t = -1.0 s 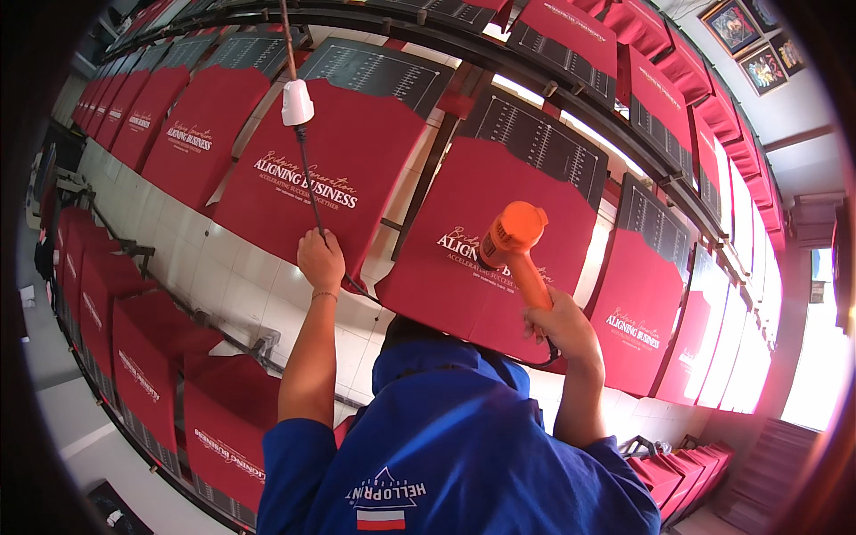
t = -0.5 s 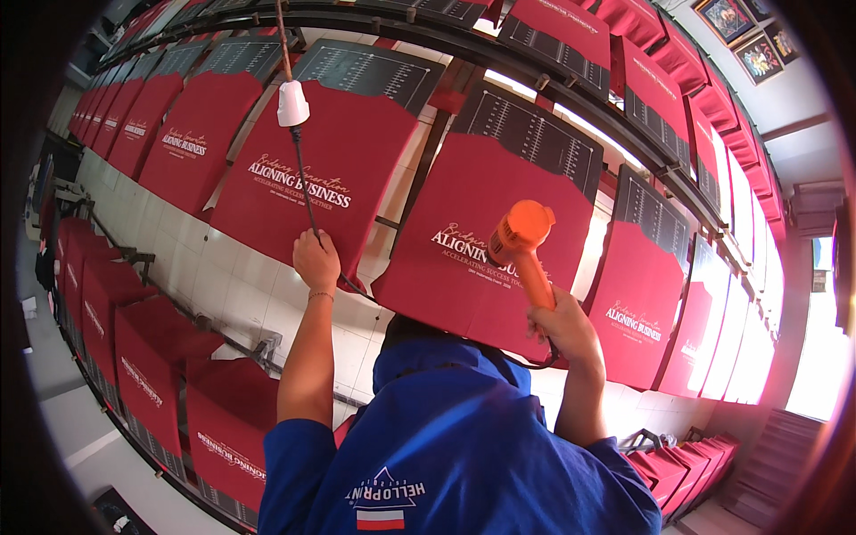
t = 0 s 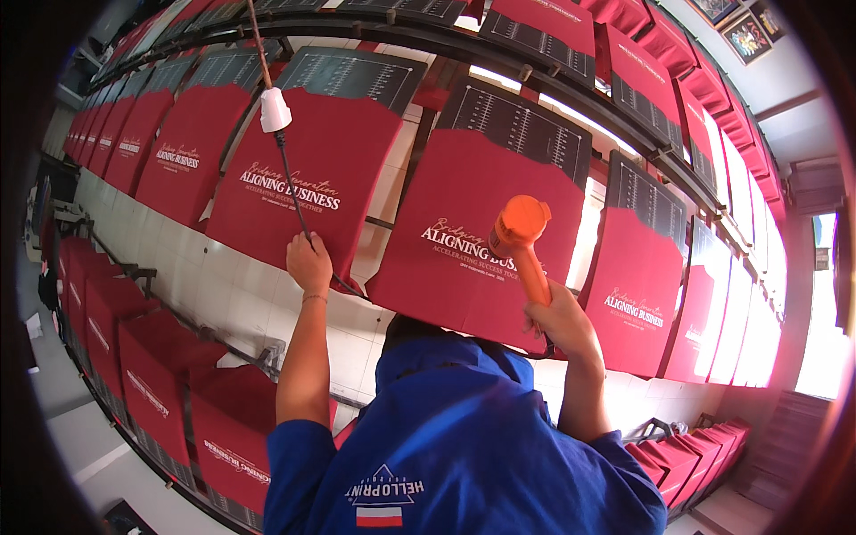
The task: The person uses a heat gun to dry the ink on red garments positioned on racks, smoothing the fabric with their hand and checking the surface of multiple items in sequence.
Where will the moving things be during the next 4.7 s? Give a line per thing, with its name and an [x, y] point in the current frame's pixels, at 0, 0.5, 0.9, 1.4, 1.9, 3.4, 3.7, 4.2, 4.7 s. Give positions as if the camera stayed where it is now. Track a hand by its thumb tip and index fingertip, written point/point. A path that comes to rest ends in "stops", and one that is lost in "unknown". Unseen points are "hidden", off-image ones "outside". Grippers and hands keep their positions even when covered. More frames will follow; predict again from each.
orange heat gun: [522, 235] [538, 242] [553, 251] [563, 259] [571, 262] [586, 274] [585, 278] [578, 279] [542, 283]
power cord with white plug socket: [276, 111] [350, 122] [389, 105] [357, 105] stops
left hand: [312, 233]/[310, 240] [392, 296]/[389, 313] [414, 284]/[409, 296] [401, 232]/[404, 225] [463, 237]/[463, 204] [453, 249]/[456, 215] [478, 210]/[476, 178] [439, 277]/[445, 242] [391, 249]/[393, 216]
right hand: [528, 304]/[528, 299] [534, 308]/[533, 308] [537, 313]/[536, 315] [537, 316]/[534, 314] [541, 314]/[539, 314] [553, 321]/[551, 322] [546, 322]/[544, 321] [537, 320]/[537, 321] [513, 340]/[512, 334]

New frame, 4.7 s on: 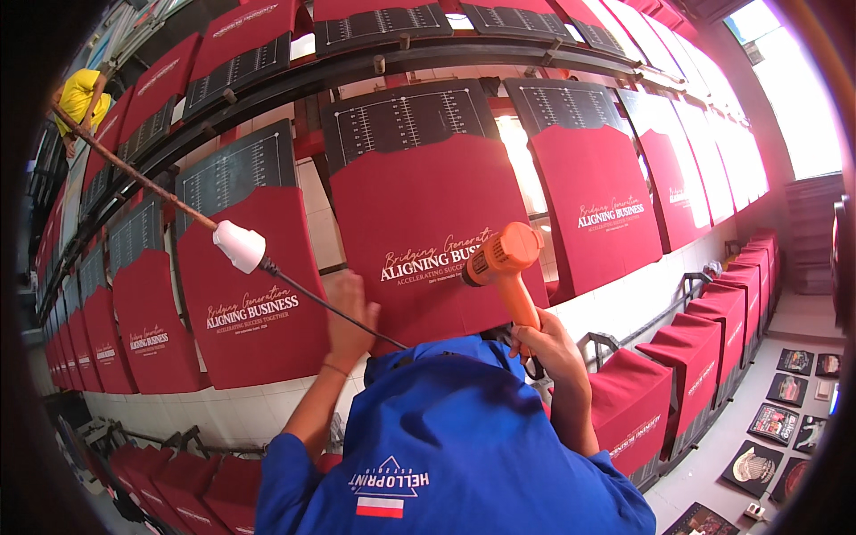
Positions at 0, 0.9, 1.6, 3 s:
orange heat gun: [508, 262] [468, 266] [448, 272] [684, 206]
power cord with white plug socket: [239, 246] [239, 246] [239, 246] [678, 205]
left hand: [365, 304]/[347, 276] [276, 313]/[250, 311] [293, 321]/[278, 312] [615, 268]/[610, 280]
right hand: [512, 328]/[509, 321] [484, 334]/[481, 329] [472, 337]/[470, 332] [688, 238]/[676, 225]

